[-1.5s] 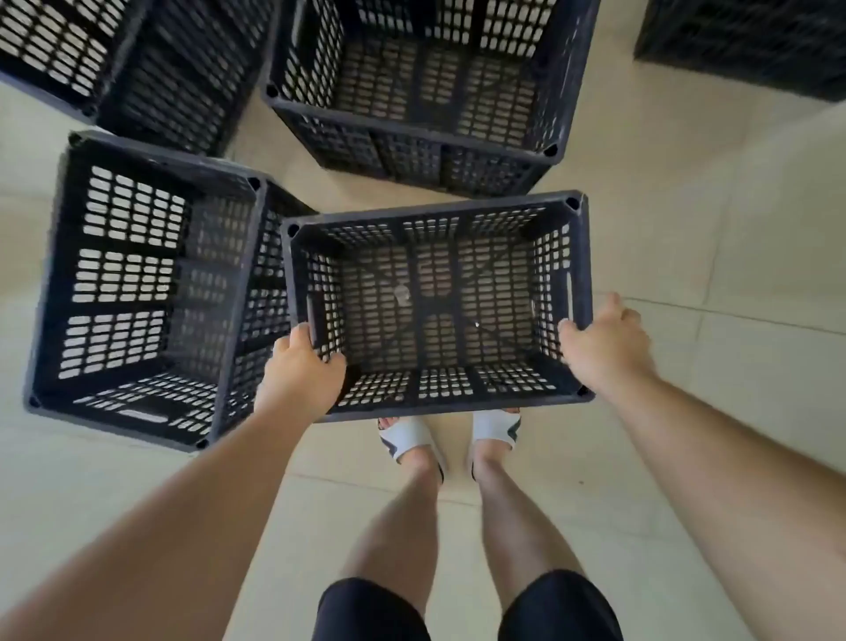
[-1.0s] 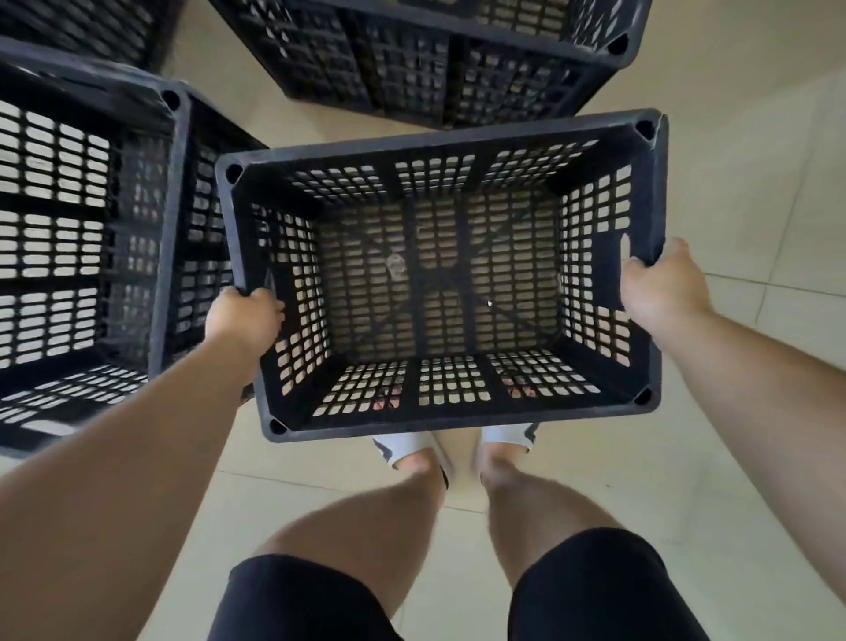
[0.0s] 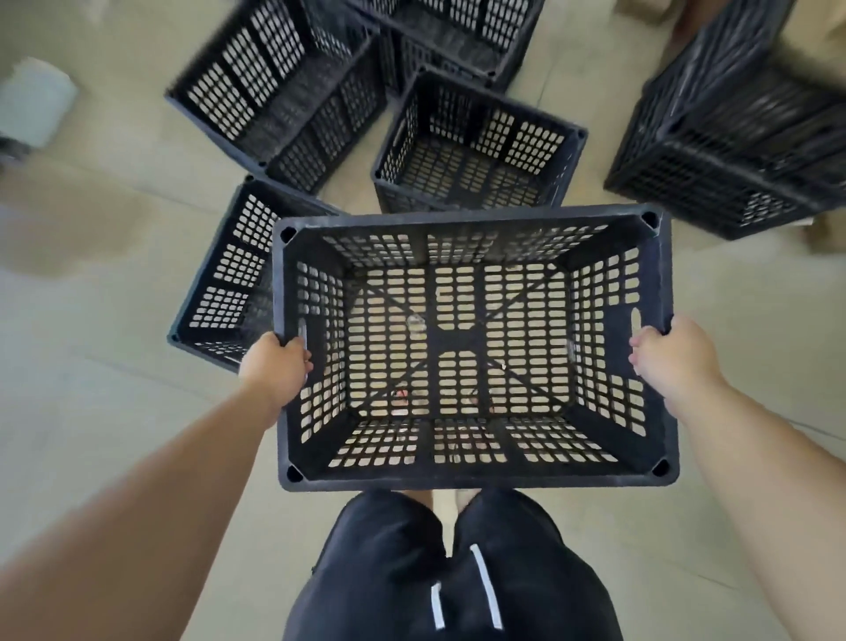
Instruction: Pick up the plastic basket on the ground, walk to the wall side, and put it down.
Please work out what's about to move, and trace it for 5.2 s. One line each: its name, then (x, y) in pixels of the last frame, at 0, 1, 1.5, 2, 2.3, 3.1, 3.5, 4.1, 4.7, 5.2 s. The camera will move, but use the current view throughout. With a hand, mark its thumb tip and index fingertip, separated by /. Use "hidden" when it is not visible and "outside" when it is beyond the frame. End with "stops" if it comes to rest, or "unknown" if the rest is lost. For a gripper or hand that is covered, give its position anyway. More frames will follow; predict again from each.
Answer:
black plastic basket: (469, 346) outside outside outside outside outside outside outside outside outside
left hand: (292, 338)/(300, 350) outside outside outside outside outside outside outside outside outside
right hand: (648, 330)/(647, 334) (443, 440)/(439, 402) outside outside outside outside outside outside outside outside

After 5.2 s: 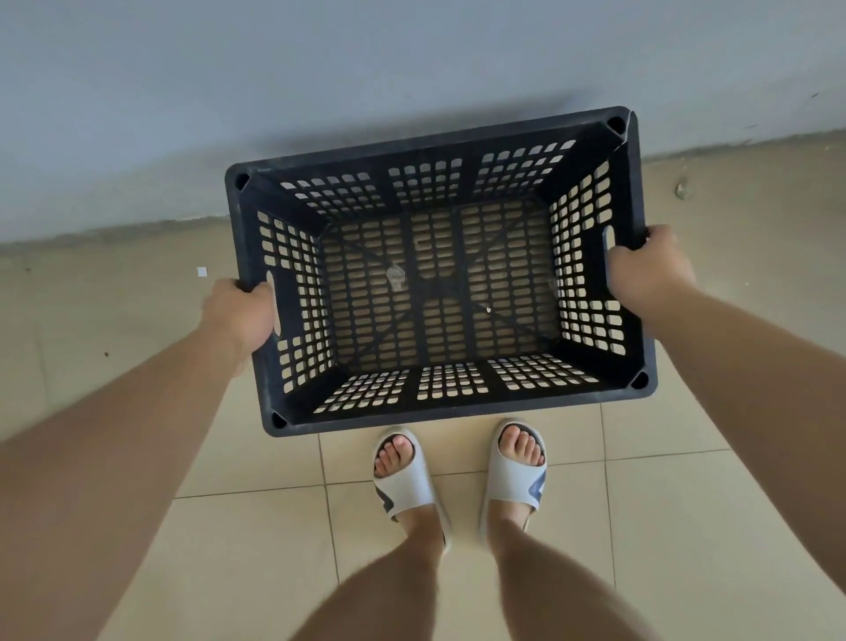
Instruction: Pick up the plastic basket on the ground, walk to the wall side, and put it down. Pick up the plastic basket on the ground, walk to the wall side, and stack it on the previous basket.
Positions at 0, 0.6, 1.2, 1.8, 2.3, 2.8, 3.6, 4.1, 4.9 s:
black plastic basket: (440, 278) (444, 250) stops
left hand: (260, 281)/(248, 286) (458, 402)/(322, 204) unknown
right hand: (622, 253)/(642, 237) outside unknown

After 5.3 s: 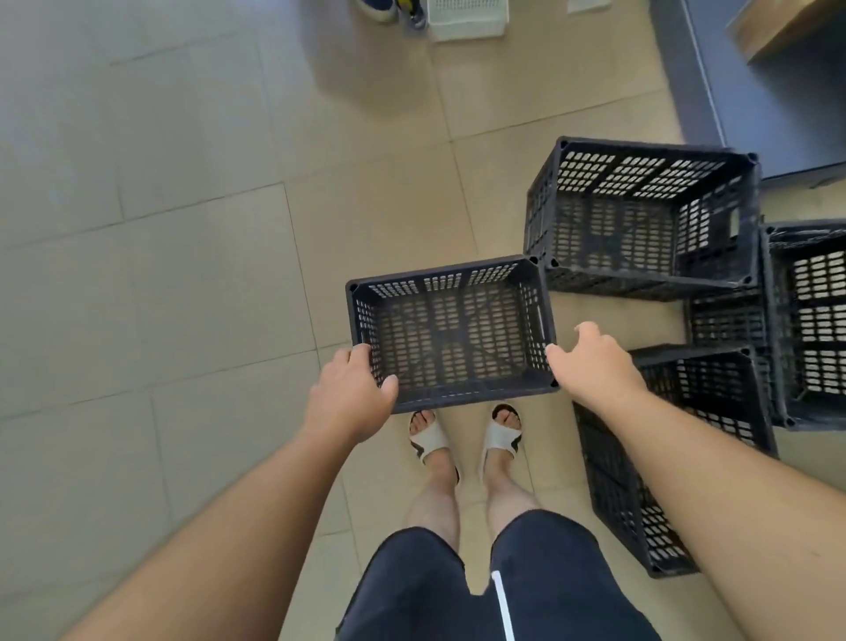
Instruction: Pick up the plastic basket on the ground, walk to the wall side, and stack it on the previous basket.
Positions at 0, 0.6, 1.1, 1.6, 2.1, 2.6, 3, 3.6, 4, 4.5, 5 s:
black plastic basket: (451, 333) (449, 331) (453, 335) (456, 361) (461, 384) (432, 430) (381, 578) outside outside outside outside
left hand: (391, 371)/(367, 348) (379, 343)/(366, 344) (364, 345)/(364, 348) (332, 367)/(338, 372) (257, 431)/(265, 440) (234, 635)/outside outside outside outside outside outside
right hand: (554, 341)/(580, 334) (537, 321)/(558, 314) (541, 320)/(543, 320) (574, 331)/(575, 334) (653, 344)/(656, 337) (603, 341)/(605, 328) (413, 497)/(420, 456) outside outside outside outside

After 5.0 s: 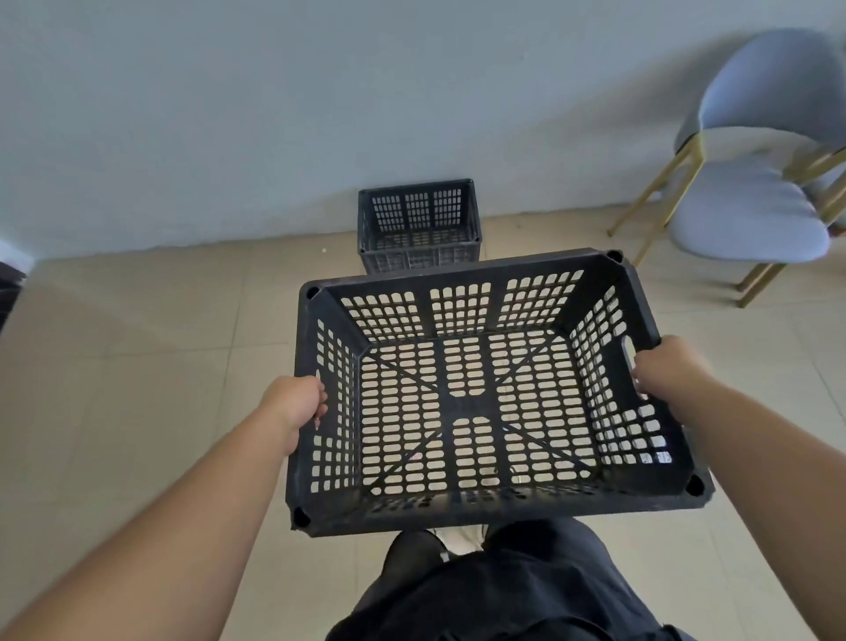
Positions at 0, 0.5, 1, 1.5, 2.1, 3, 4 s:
black plastic basket: (480, 399) (460, 200) (417, 113) (418, 95) (414, 128) stops
left hand: (314, 389)/(324, 392) (324, 234)/(333, 239) (322, 166)/(328, 170) (336, 141)/(338, 150) (351, 163)/(353, 168) (347, 167)/(350, 170) (354, 166)/(337, 162)
right hand: (640, 364)/(640, 363) (582, 205)/(580, 211) (523, 127)/(527, 136) (505, 114)/(508, 121) (487, 144)/(491, 149) (476, 148)/(483, 153) (468, 151)/(483, 150)

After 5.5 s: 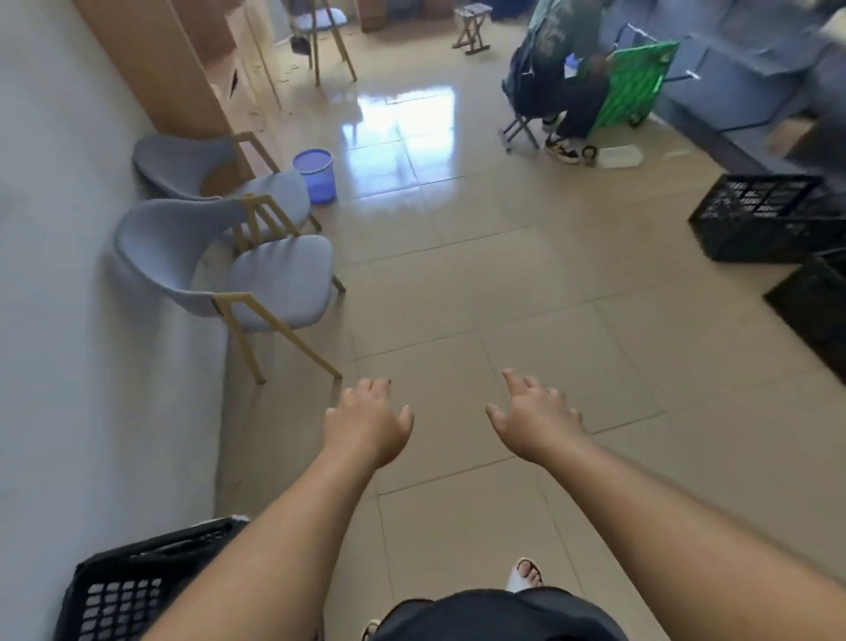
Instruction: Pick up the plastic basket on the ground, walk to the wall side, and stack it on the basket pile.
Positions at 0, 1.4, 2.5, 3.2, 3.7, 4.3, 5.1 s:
black plastic basket: (813, 311) (813, 311) (813, 311) (813, 311) (813, 311) (841, 332) outside
left hand: (409, 403)/(385, 379) outside outside outside outside outside outside
right hand: (490, 399)/(509, 365) outside outside outside outside outside outside

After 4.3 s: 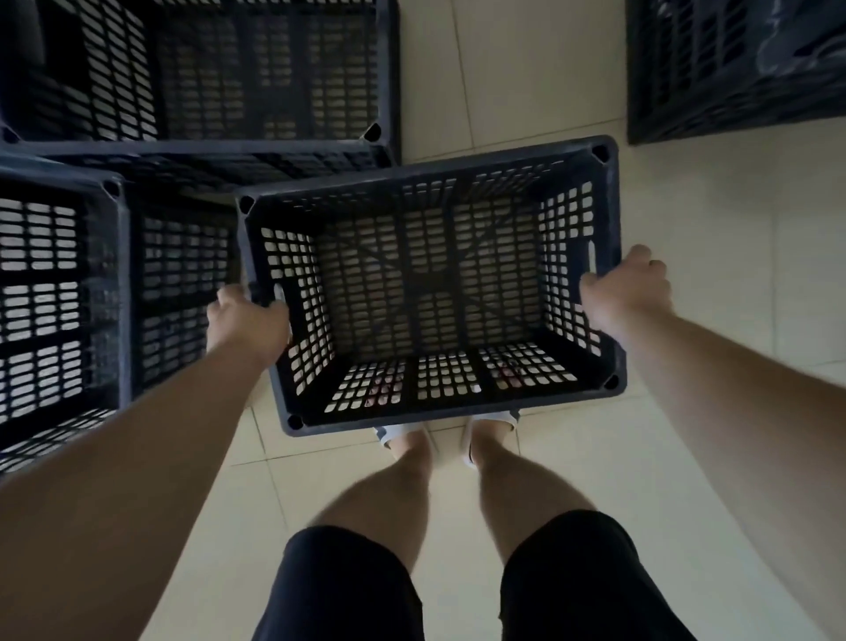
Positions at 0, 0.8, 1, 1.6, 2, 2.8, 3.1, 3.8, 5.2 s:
black plastic basket: (434, 287) (448, 281) (460, 300) (502, 526) (506, 640) outside outside outside outside
left hand: (276, 298)/(238, 294) (252, 289)/(265, 300) (189, 300)/(205, 319) unknown
right hand: (595, 274)/(631, 259) (648, 264)/(651, 272) (733, 296)/(736, 306) unknown

